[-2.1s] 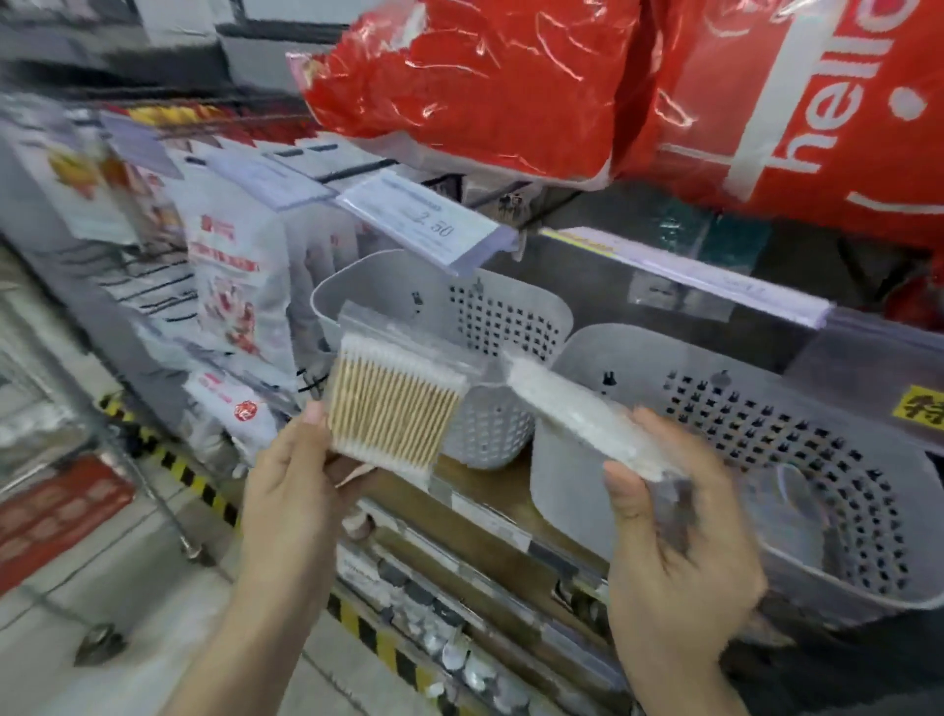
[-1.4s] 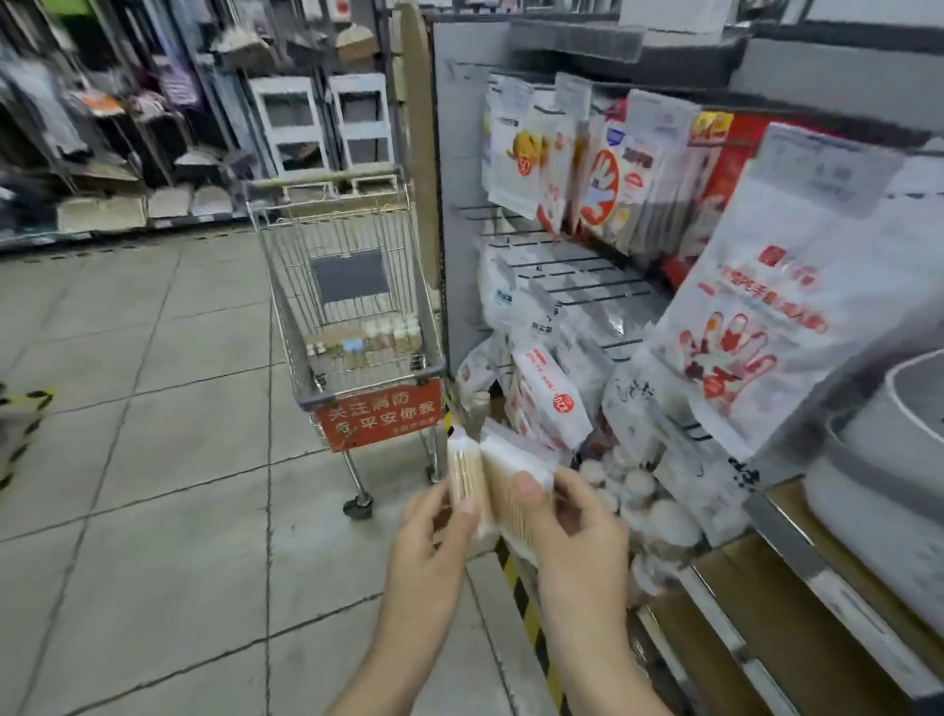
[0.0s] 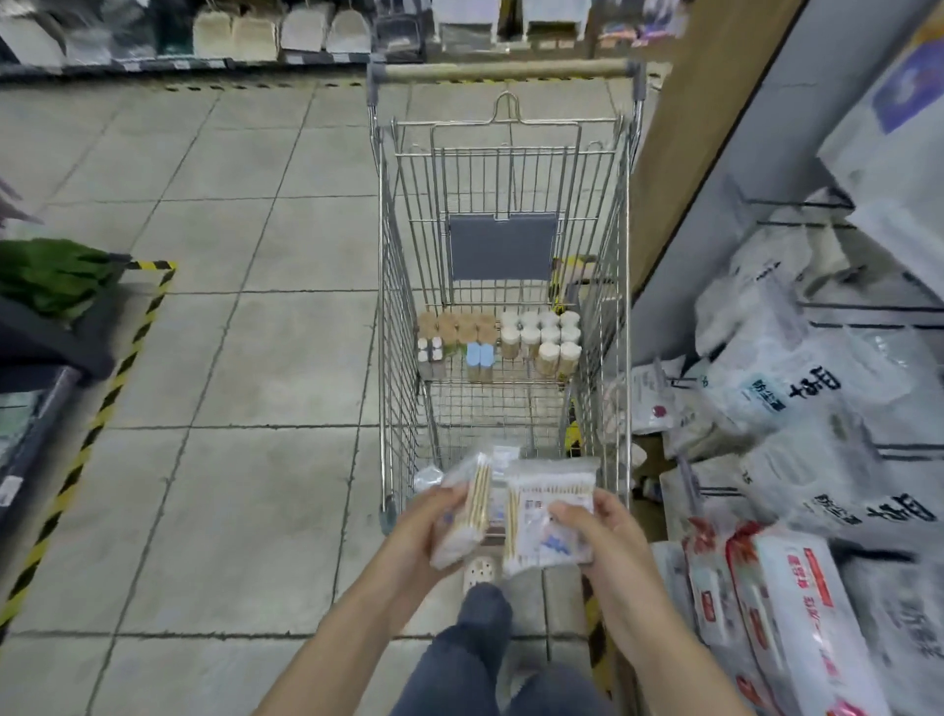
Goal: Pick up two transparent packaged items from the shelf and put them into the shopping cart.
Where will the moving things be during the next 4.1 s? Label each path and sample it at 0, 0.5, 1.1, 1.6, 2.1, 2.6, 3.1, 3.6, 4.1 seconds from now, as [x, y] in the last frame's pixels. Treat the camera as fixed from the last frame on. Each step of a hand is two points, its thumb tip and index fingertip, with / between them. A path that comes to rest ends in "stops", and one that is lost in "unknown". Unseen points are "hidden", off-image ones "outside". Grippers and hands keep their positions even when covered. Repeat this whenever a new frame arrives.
clear bag of cotton swabs: [465, 512] [455, 421] [494, 427] [505, 475] [502, 500] stops
clear bag of cotton swabs: [549, 515] [566, 431] [552, 424] [554, 427] [505, 447] [499, 462] stops
left hand: [472, 496]/[485, 500] [444, 431]/[446, 427] [481, 439]/[481, 417] [490, 470]/[497, 462] [479, 489]/[482, 486] [483, 464]/[480, 470] [472, 454]/[472, 449] [457, 448]/[463, 442] [652, 513]/[682, 501]
right hand: [547, 513]/[559, 497] [574, 432]/[576, 424] [557, 428]/[561, 424] [560, 432]/[564, 429] [517, 445]/[519, 435] [513, 458]/[517, 445] [536, 457]/[532, 440] [552, 492]/[553, 479] outside

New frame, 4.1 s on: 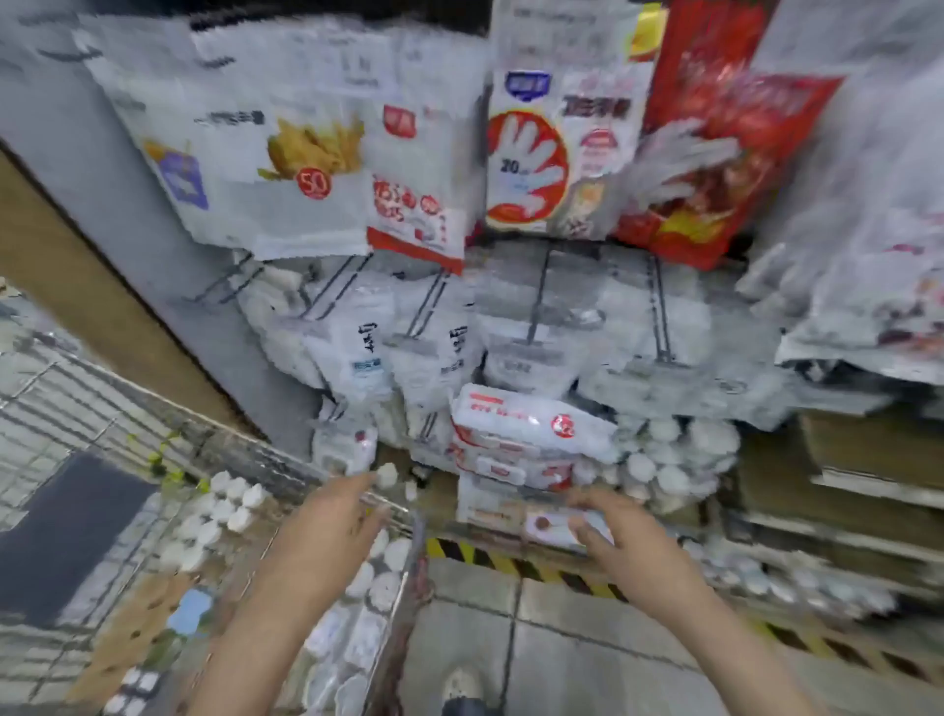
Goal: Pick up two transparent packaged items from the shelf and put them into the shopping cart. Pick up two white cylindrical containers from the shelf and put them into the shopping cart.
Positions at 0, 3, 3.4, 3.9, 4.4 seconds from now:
left hand: [380, 501]/[383, 472] outside outside outside outside
right hand: [567, 514]/[558, 499] outside outside outside outside

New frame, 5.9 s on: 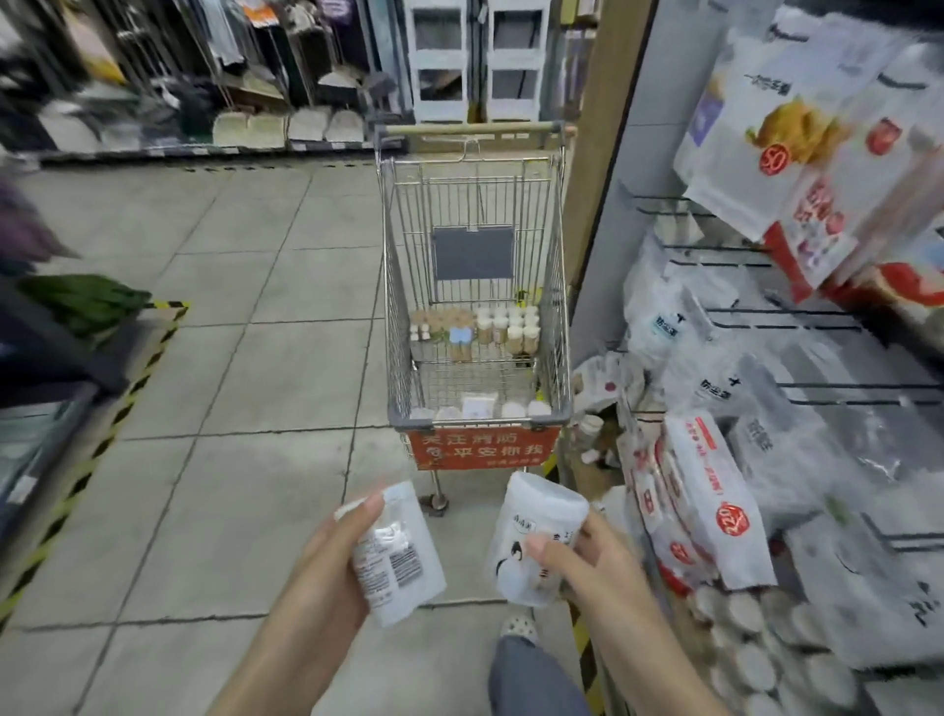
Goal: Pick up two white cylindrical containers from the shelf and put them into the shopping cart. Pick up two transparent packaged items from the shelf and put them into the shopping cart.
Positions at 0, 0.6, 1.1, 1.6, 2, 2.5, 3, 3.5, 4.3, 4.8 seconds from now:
white cylindrical container: [392, 552] [436, 356] [419, 322] [430, 348] [429, 377] hidden hidden hidden [426, 374] [426, 374]
white cylindrical container: [535, 539] [521, 370] [486, 335] [480, 359] [456, 385] [446, 401] [445, 402] [447, 398] stops
left hand: [382, 507]/[413, 489] [426, 340]/[418, 356] [427, 323]/[406, 321] [440, 351]/[421, 349] [436, 377]/[423, 376] [421, 398]/[423, 389] [420, 393]/[425, 387] [425, 392]/[425, 378] [443, 350]/[449, 353] [442, 321]/[454, 320]
right hand: [518, 537]/[533, 496] [513, 368]/[520, 367] [484, 343]/[492, 337] [470, 374]/[480, 360] [454, 396]/[456, 379] [448, 404]/[443, 399] [451, 400]/[443, 397] [455, 400]/[454, 391] [501, 361]/[493, 358] [539, 399]/[533, 385]

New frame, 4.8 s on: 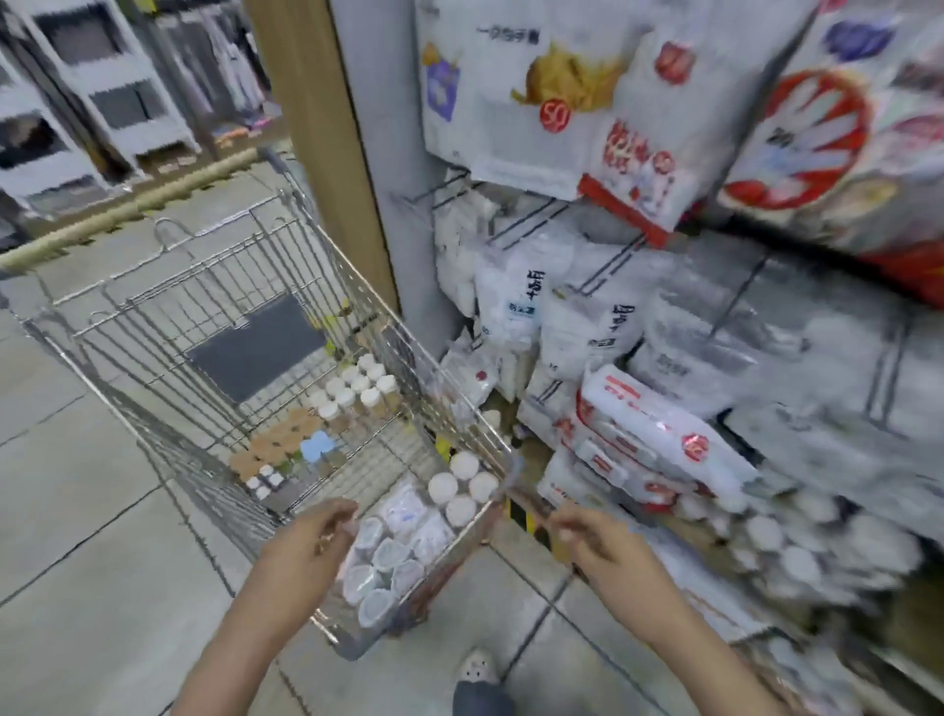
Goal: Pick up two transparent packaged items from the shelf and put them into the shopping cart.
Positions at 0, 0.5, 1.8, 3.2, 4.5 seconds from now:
left hand: [358, 521]/[366, 500] outside unknown
right hand: [558, 527]/[543, 521] outside unknown

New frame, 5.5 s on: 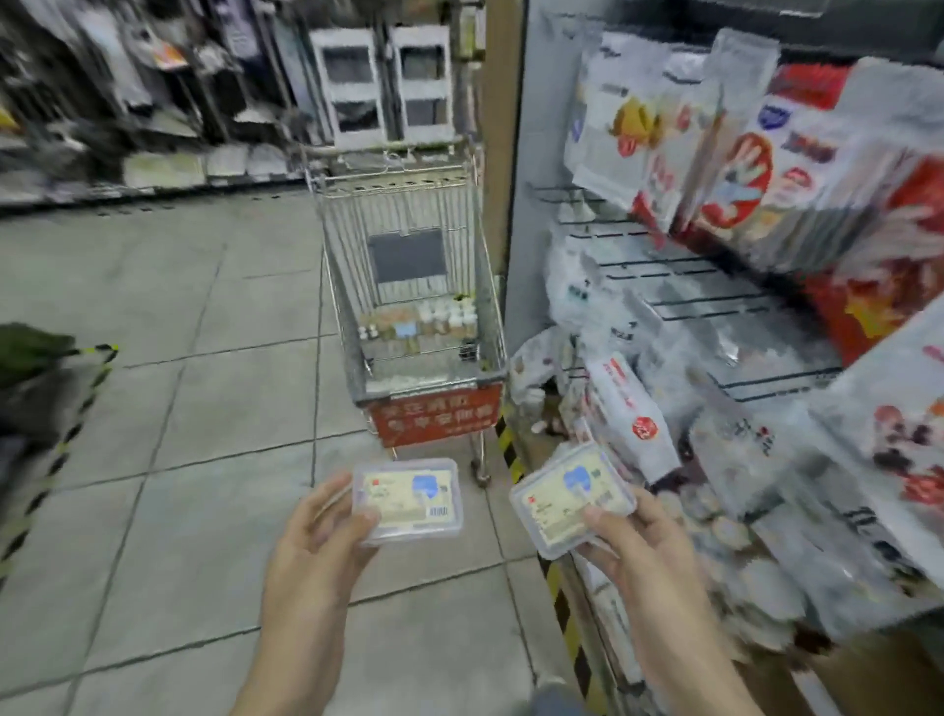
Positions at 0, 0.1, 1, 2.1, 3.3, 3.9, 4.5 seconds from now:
small clear box with yellow label: [407, 499] [369, 479] [392, 297] [433, 333] [435, 327] hidden hidden
small clear box with yellow label: [572, 499] [527, 470] [471, 294] [460, 331] [439, 332] stops
left hand: [373, 500]/[358, 472] [358, 486]/[331, 463] [385, 305]/[378, 304] [431, 335]/[427, 340] [417, 358]/[420, 350] [416, 339]/[399, 341] [415, 343]/[398, 348]
right hand: [581, 512]/[583, 485] [537, 483]/[534, 458] [475, 298]/[476, 287] [461, 337]/[466, 330] [439, 333]/[445, 337] [438, 335]/[442, 343] [446, 335]/[441, 336]

